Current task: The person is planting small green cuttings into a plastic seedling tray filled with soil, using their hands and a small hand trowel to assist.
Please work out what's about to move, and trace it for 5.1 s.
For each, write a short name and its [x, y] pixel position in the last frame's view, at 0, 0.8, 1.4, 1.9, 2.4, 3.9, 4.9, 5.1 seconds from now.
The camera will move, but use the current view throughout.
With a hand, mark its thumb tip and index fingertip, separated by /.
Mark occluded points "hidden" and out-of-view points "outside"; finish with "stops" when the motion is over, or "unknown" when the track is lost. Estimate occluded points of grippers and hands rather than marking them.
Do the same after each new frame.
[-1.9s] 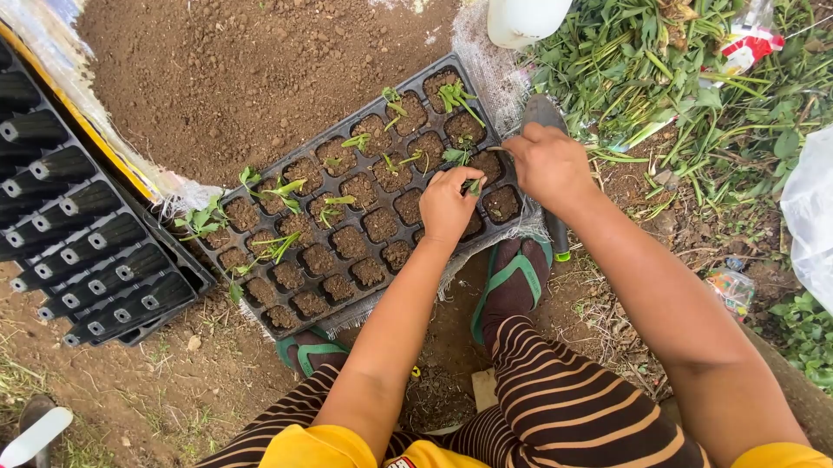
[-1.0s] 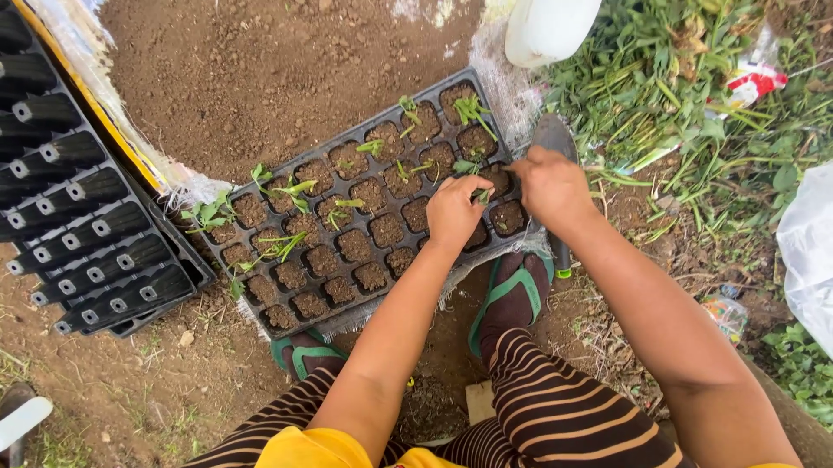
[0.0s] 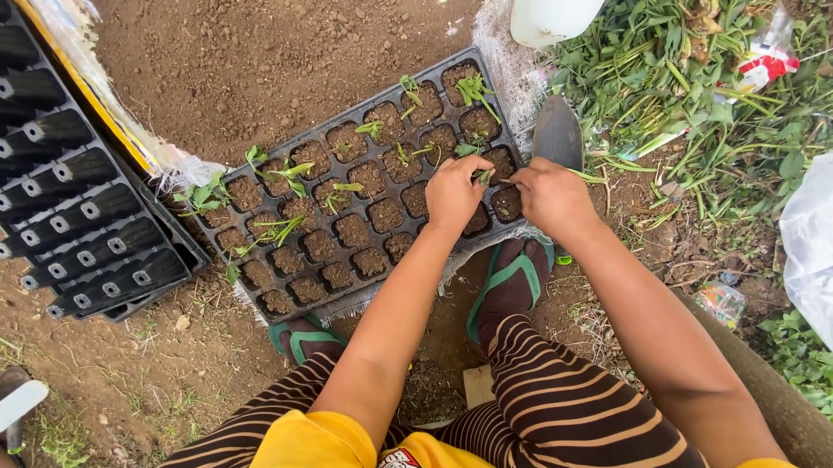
thin wooden stick: [508, 181] [629, 159] [511, 229] [412, 288] [453, 201] [449, 196] stops
cutting with blue-green leaves: [480, 173] [470, 156] stops
forked green stem cutting: [586, 177] [586, 177] [498, 246] [380, 279] [393, 204] [391, 197] [414, 191] [418, 190]
left hand: [481, 179]/[483, 169] [454, 217]/[454, 196] [500, 311]/[499, 270] [384, 277]/[392, 263] [394, 204]/[397, 191] [395, 197]/[399, 189] [418, 187]/[422, 181] [421, 187]/[425, 181]
right hand: [519, 186]/[518, 187] [637, 175]/[634, 174] [537, 251]/[541, 245] [422, 290]/[418, 270] [464, 216]/[464, 203] [460, 213]/[459, 203] [460, 198]/[464, 193] [463, 203]/[467, 198]

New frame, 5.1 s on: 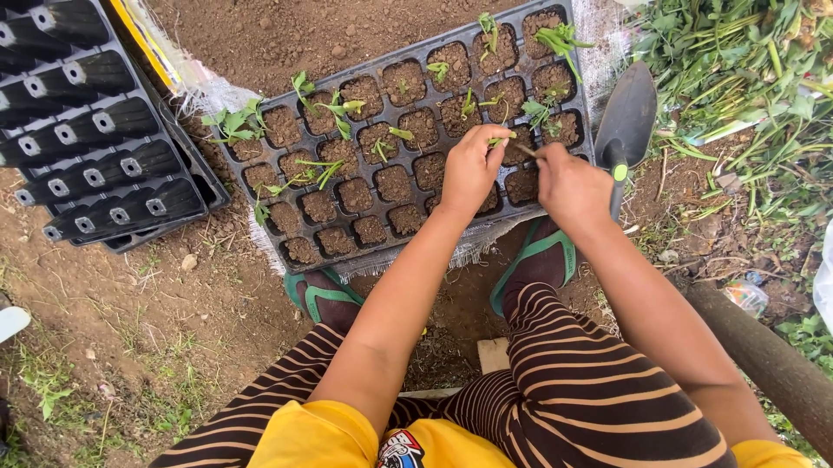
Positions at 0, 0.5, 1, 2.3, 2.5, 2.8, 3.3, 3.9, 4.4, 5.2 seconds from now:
thin wooden stick: [526, 149] [528, 144] [527, 148] [531, 148] [519, 169] [526, 163] [532, 152] [532, 141] [522, 135] [595, 158]
forked green stem cutting: [497, 142] [500, 141] [503, 146] [511, 151] [512, 149] [514, 149] [515, 146] hidden hidden [526, 151]
left hand: [500, 139]/[506, 133] [502, 139]/[508, 133] [504, 143]/[511, 137] [510, 148]/[516, 141] [513, 146]/[517, 137] [520, 144]/[514, 142] [523, 143]/[510, 155] [519, 153]/[512, 154] [519, 155]/[512, 153] [513, 174]/[507, 137]
right hand: [538, 163]/[543, 159] [542, 159]/[546, 154] [540, 160]/[542, 158] [542, 157]/[545, 154] [531, 183]/[534, 181] [538, 171]/[543, 172] [547, 160]/[555, 168] [546, 150]/[551, 151] [535, 146]/[541, 146] [621, 174]/[617, 170]

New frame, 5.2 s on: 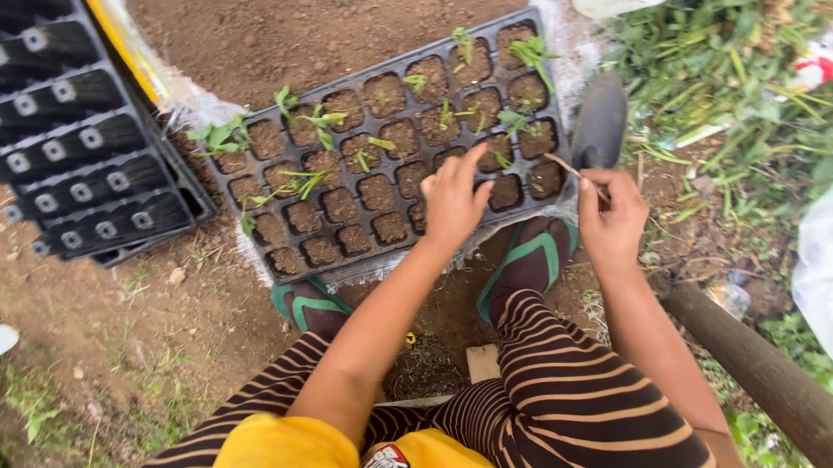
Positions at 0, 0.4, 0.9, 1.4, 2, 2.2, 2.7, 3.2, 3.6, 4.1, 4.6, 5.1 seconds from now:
thin wooden stick: [564, 165] [698, 174] [701, 195] hidden hidden hidden [632, 106] [629, 222] [497, 212] [446, 194] [438, 186] [449, 178]
short green stem piece: hidden [667, 158] [676, 177] [681, 211] [675, 208] hidden hidden hidden hidden hidden hidden hidden
thin cutting with small leaves: hidden hidden hidden hidden hidden hidden hidden [564, 185] [432, 202] [406, 169] [399, 170] [422, 167]
left hand: [488, 182]/[481, 148] [473, 235]/[474, 207] [520, 277]/[533, 265] [519, 281]/[523, 260] [498, 269]/[505, 253] [508, 269]/[519, 256] [482, 248]/[489, 231] [522, 242]/[522, 221] [450, 215]/[453, 200] [412, 190]/[419, 175] [413, 180]/[410, 171] [429, 179]/[422, 181]
right hand: [588, 180]/[584, 176] [698, 185]/[697, 175] [677, 205]/[679, 201] [658, 210]/[676, 205] [637, 209]/[647, 201] [698, 215]/[715, 199] [642, 123]/[633, 104] [592, 222]/[569, 204] [488, 231]/[481, 218] [462, 212]/[459, 196] [447, 202]/[451, 192] [461, 186]/[460, 181]

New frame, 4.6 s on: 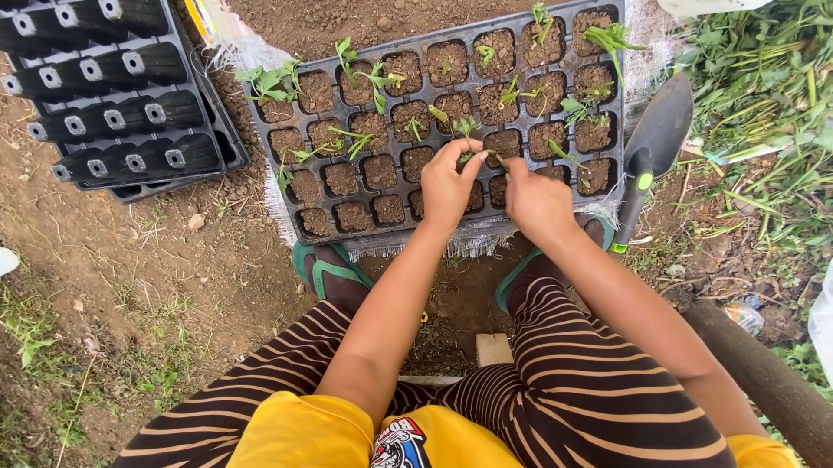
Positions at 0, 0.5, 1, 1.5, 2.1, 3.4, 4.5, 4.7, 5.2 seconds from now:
thin wooden stick: [501, 161] [514, 154] [510, 155] [510, 152] [513, 154] [510, 146] [518, 164] [513, 156] [532, 153]
thin cutting with small leaves: [466, 138] [484, 140] [500, 169] [499, 174] [498, 175] [501, 168] [508, 162] [509, 163] [500, 156]
left hand: [479, 150]/[478, 140] [489, 153]/[482, 153] [488, 155]/[492, 153] [493, 156]/[500, 157] [492, 157]/[500, 154] [492, 154]/[492, 148] [497, 152]/[498, 147] stops
right hand: [509, 178]/[512, 169] [526, 164]/[524, 159] [524, 170]/[520, 164] [525, 164]/[521, 160] [528, 168]/[525, 164] [525, 157]/[520, 155] [533, 174]/[532, 172] [529, 164]/[528, 162] [550, 171]/[546, 154]

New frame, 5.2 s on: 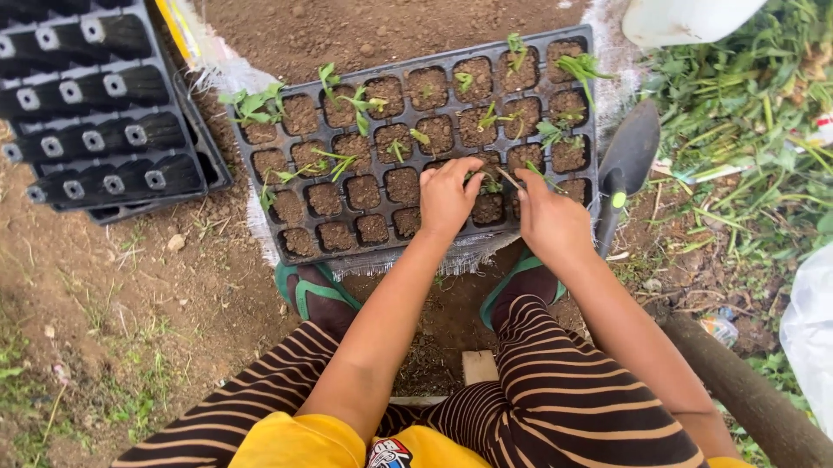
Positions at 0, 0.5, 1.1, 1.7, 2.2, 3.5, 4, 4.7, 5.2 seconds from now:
thin wooden stick: [509, 178] [751, 185] [740, 126] [694, 74] hidden [464, 246] hidden hidden [437, 203]
cutting with broad green leaves: hidden hidden hidden hidden [760, 210] [409, 216] [411, 189] [434, 181] [442, 176]
left hand: [479, 177]/[479, 167] [474, 184]/[482, 167] [505, 201]/[520, 193] [775, 441]/outside outside/[682, 448] [415, 233]/[413, 222] [398, 195]/[398, 189] [415, 198]/[415, 183] [422, 193]/[421, 178]
right hand: [527, 196]/[522, 179] [737, 189]/[737, 194] [726, 116]/[726, 122] [726, 54]/[725, 60] [817, 181]/[806, 176] [451, 255]/[453, 227] [451, 195]/[453, 192] [451, 188]/[457, 193] [447, 205]/[449, 205]

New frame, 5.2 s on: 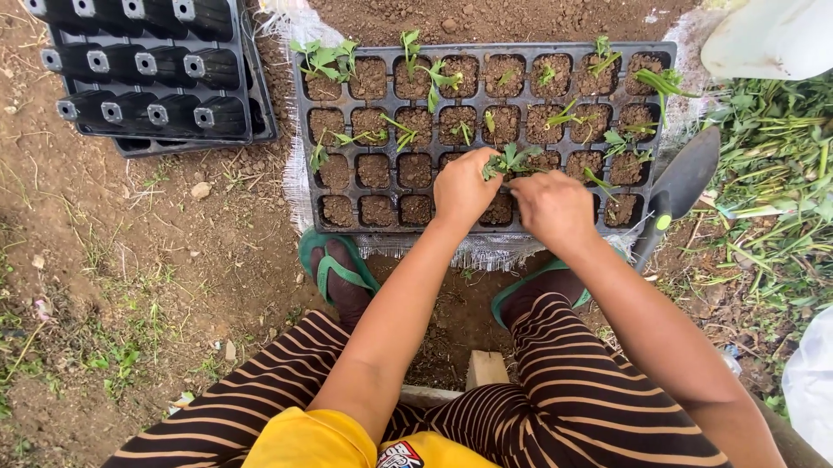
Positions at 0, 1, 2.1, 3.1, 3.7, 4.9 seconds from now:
thin wooden stick: [506, 186] [519, 172] outside hidden [607, 276] hidden
cutting with broad green leaves: [508, 161] [505, 161] [488, 159] stops
small leafy green sprig: hidden hidden hidden hidden [575, 241] [412, 168]
left hand: [496, 172]/[498, 157] [503, 176]/[497, 156] [494, 200]/[487, 170] [547, 230]/[560, 216] [574, 242]/[581, 236] [429, 171]/[426, 165]
right hand: [518, 189]/[517, 190] [533, 177]/[534, 176] [826, 214]/[832, 223] outside [583, 242]/[584, 244] [471, 169]/[480, 171]

